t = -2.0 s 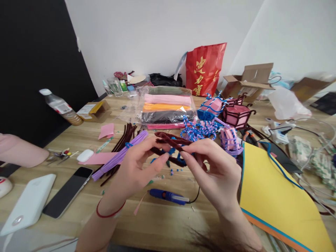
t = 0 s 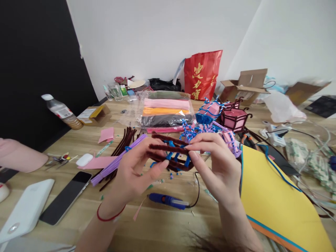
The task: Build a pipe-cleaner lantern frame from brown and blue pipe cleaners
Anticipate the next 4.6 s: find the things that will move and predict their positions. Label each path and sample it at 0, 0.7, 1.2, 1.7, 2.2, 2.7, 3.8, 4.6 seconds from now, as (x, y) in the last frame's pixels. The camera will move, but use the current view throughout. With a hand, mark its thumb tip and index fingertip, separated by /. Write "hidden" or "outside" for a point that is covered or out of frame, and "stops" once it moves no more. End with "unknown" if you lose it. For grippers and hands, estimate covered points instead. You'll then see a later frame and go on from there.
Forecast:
brown and blue pipe-cleaner lantern frame: (171, 153) (172, 154) (173, 153) (173, 149) (171, 150) (173, 161) (174, 169) (171, 169)
left hand: (166, 161)/(166, 149) (168, 166)/(172, 158) (172, 168)/(178, 158) (170, 162)/(172, 154) (168, 159)/(169, 155) (173, 171)/(172, 167) (172, 176)/(172, 178) (168, 172)/(171, 173)
right hand: (190, 153)/(187, 150) (186, 157)/(186, 157) (187, 158)/(189, 159) (190, 156)/(189, 156) (182, 161)/(182, 155) (180, 165)/(176, 163) (180, 170)/(174, 171) (177, 172)/(174, 172)

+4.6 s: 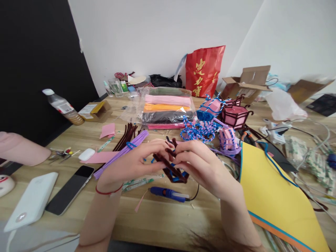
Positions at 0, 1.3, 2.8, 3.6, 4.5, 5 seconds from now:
brown and blue pipe-cleaner lantern frame: (172, 162) (175, 147) (175, 149) (179, 150) (177, 142) (182, 138)
left hand: (169, 165)/(172, 166) (161, 154)/(167, 157) (164, 149)/(171, 147) (167, 154)/(158, 132) (164, 150)/(152, 149) (167, 149)/(154, 124)
right hand: (178, 165)/(175, 164) (180, 162)/(191, 122) (187, 147)/(180, 145) (193, 145)/(189, 144) (198, 140)/(192, 126) (195, 139)/(193, 121)

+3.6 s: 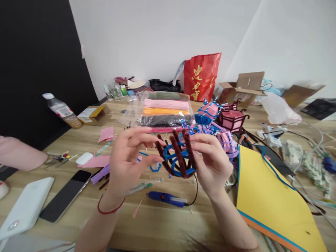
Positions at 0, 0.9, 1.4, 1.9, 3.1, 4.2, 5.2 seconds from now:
brown and blue pipe-cleaner lantern frame: (177, 154) (175, 146) (179, 142) (180, 153) (182, 141) (171, 143) (158, 148)
left hand: (165, 158)/(157, 137) (162, 154)/(151, 153) (166, 154)/(153, 129) (178, 167)/(183, 153) (171, 165)/(168, 127) (154, 153)/(162, 120) (137, 125)/(161, 119)
right hand: (191, 149)/(187, 148) (195, 144)/(190, 131) (192, 144)/(190, 126) (188, 147)/(189, 130) (189, 141)/(185, 125) (170, 149)/(173, 125) (167, 165)/(165, 135)

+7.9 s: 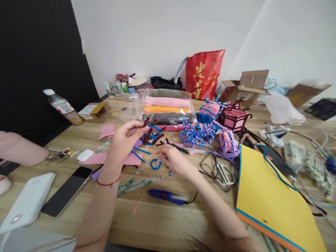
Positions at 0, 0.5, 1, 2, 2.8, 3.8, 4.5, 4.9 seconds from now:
brown and blue pipe-cleaner lantern frame: (151, 133) (151, 137) (146, 131) (148, 122) (163, 122) (164, 124) (170, 130) (171, 129)
blue pipe-cleaner hexagon ring: (156, 164) (158, 153) (170, 138) (185, 133) (177, 140) hidden hidden hidden
left hand: (148, 127)/(144, 127) (148, 131)/(143, 129) (143, 126)/(140, 125) (158, 139)/(148, 115) (168, 146)/(157, 117) (167, 147)/(158, 120) (171, 156)/(166, 127) (170, 153)/(161, 125)
right hand: (155, 157)/(153, 154) (154, 156)/(153, 153) (176, 135)/(176, 140) (191, 136)/(186, 140) (183, 141)/(176, 145) (174, 149)/(172, 151) (174, 159)/(176, 164) (176, 161)/(176, 159)

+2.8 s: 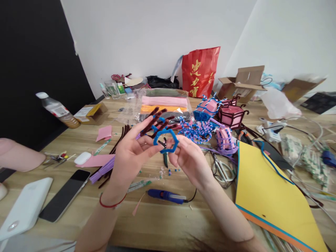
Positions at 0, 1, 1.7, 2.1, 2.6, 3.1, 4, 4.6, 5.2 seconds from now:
brown and blue pipe-cleaner lantern frame: (159, 122) (159, 124) (165, 130) (166, 129) (164, 127) (168, 139) (170, 146) stops
blue pipe-cleaner hexagon ring: (166, 141) (164, 156) (165, 167) (165, 162) (167, 156) (192, 155) (174, 159) (170, 161) (171, 153)
left hand: (164, 146)/(152, 117) (163, 147)/(153, 120) (166, 156)/(160, 127) (166, 153)/(154, 125) (162, 149)/(150, 124) (161, 148)/(158, 138) (161, 153)/(166, 153) (176, 171)/(170, 163) (177, 169)/(171, 152)
right hand: (178, 140)/(172, 144) (170, 149)/(169, 151) (170, 159)/(172, 164) (172, 162)/(172, 159) (170, 172)/(173, 161) (196, 168)/(186, 164) (188, 161)/(177, 163) (181, 160)/(174, 160) (184, 156)/(174, 156)

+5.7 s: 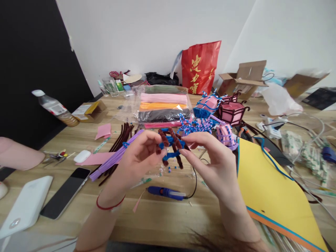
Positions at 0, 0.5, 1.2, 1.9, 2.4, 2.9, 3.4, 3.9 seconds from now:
brown and blue pipe-cleaner lantern frame: (170, 146) (174, 146) (167, 143) (170, 150) (168, 155) (176, 156) (171, 152) (172, 154)
blue pipe-cleaner hexagon ring: (172, 150) (173, 144) (167, 138) (170, 148) (168, 154) (177, 155) (171, 150) (172, 152)
left hand: (168, 150)/(162, 146) (168, 150)/(167, 135) (160, 141)/(157, 137) (162, 143)/(160, 146) (164, 147)/(159, 150) (168, 157)/(169, 157) (165, 154)/(169, 142) (167, 157)/(172, 143)
right hand: (182, 150)/(183, 142) (183, 145)/(186, 145) (177, 146)/(179, 133) (183, 145)/(182, 147) (176, 156)/(179, 155) (181, 147)/(189, 148) (177, 145)/(175, 144) (180, 151)/(175, 148)

